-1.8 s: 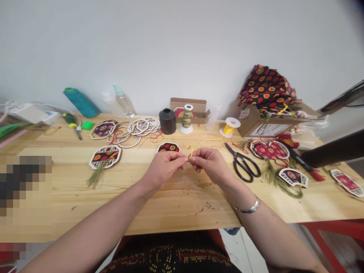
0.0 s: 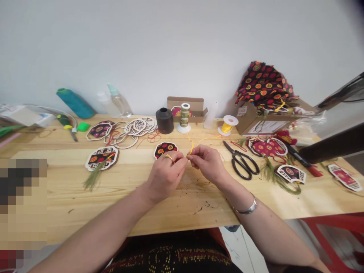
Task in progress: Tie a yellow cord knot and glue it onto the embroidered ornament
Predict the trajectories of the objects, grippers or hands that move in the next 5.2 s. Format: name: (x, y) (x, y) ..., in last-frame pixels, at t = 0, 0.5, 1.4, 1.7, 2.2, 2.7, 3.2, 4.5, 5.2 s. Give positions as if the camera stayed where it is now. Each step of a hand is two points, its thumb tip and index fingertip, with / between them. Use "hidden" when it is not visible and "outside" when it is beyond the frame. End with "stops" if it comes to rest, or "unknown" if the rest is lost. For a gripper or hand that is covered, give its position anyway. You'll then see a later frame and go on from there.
left hand: (183, 163)/(187, 163) (182, 162)/(188, 159) (183, 160)/(190, 158) (183, 159)/(188, 159) (188, 161)/(189, 160) (189, 162)/(189, 163) (188, 162)/(188, 163) (183, 154)/(184, 154) (184, 154)/(186, 154)

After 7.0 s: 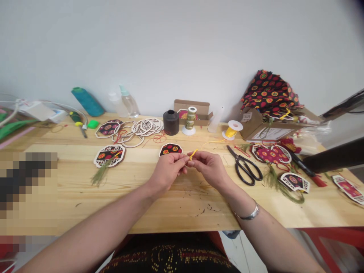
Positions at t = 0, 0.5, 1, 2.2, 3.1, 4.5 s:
right hand: (187, 161)/(188, 161) (190, 160)/(189, 161) (192, 159)/(192, 161) (196, 156)/(195, 160) (193, 159)/(194, 163) (194, 159)/(192, 162)

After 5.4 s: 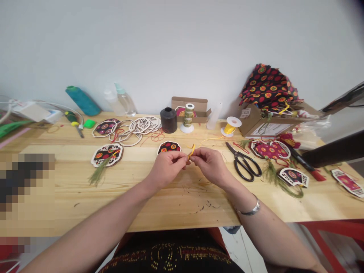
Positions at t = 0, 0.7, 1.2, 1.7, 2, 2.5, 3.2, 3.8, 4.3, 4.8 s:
short yellow cord: (191, 154) (190, 154) (190, 154) (190, 153) (186, 150) stops
left hand: (189, 158)/(190, 163) (188, 157)/(190, 163) (190, 158)/(191, 162) (188, 157)/(190, 162) (186, 153)/(188, 158) (187, 153)/(189, 158) (187, 153)/(189, 156) (187, 154)/(187, 157) stops
right hand: (192, 158)/(189, 160) (192, 158)/(188, 159) (192, 158)/(188, 159) (191, 158)/(188, 158) (191, 157)/(187, 156) (190, 156)/(190, 157) (193, 159)/(187, 160) (190, 166)/(186, 161) (187, 167)/(183, 159) (191, 159)/(185, 154)

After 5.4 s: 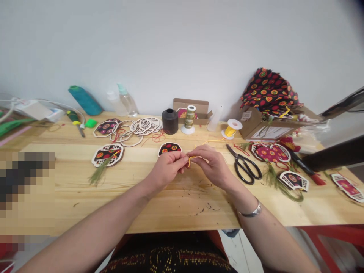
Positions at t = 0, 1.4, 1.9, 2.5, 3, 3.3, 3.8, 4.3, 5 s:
short yellow cord: (189, 160) (191, 155) (191, 156) (192, 161) (194, 172) (192, 176) (189, 170) (186, 169) (183, 169)
left hand: (191, 158)/(190, 167) (192, 159)/(193, 153) (193, 159)/(193, 156) (190, 157)/(190, 160) (197, 174)/(198, 178) (198, 171)/(195, 176) (195, 161)/(193, 168) (194, 160)/(195, 165) (193, 158)/(190, 162)
right hand: (193, 158)/(187, 156) (193, 157)/(194, 161) (193, 160)/(193, 163) (193, 158)/(189, 153) (195, 171)/(191, 168) (194, 167)/(193, 166) (194, 158)/(195, 163) (195, 155)/(196, 160) (197, 152)/(195, 158)

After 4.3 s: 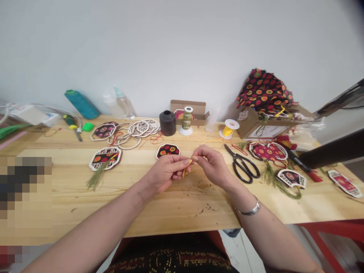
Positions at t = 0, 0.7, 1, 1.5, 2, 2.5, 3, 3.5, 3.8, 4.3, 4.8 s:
short yellow cord: (184, 171) (181, 171) (176, 166) (177, 169) (176, 166) (173, 165) (174, 168) (182, 158) (178, 159) (171, 161) (162, 163)
black scissors: (239, 161) (239, 161) (239, 161) (239, 161) (239, 161) (237, 161) (239, 168) (207, 178) (201, 177) (202, 173) (238, 162)
left hand: (192, 161)/(193, 166) (191, 160)/(189, 163) (188, 157)/(187, 158) (186, 155)/(185, 157) (183, 157)/(182, 155) (178, 149)/(178, 150) (182, 152)/(181, 153) (184, 159)/(186, 160) (184, 165)/(186, 164) (183, 165)/(185, 164) (168, 148)/(167, 148)
right hand: (193, 156)/(194, 161) (195, 153)/(193, 159) (189, 171)/(178, 196) unknown

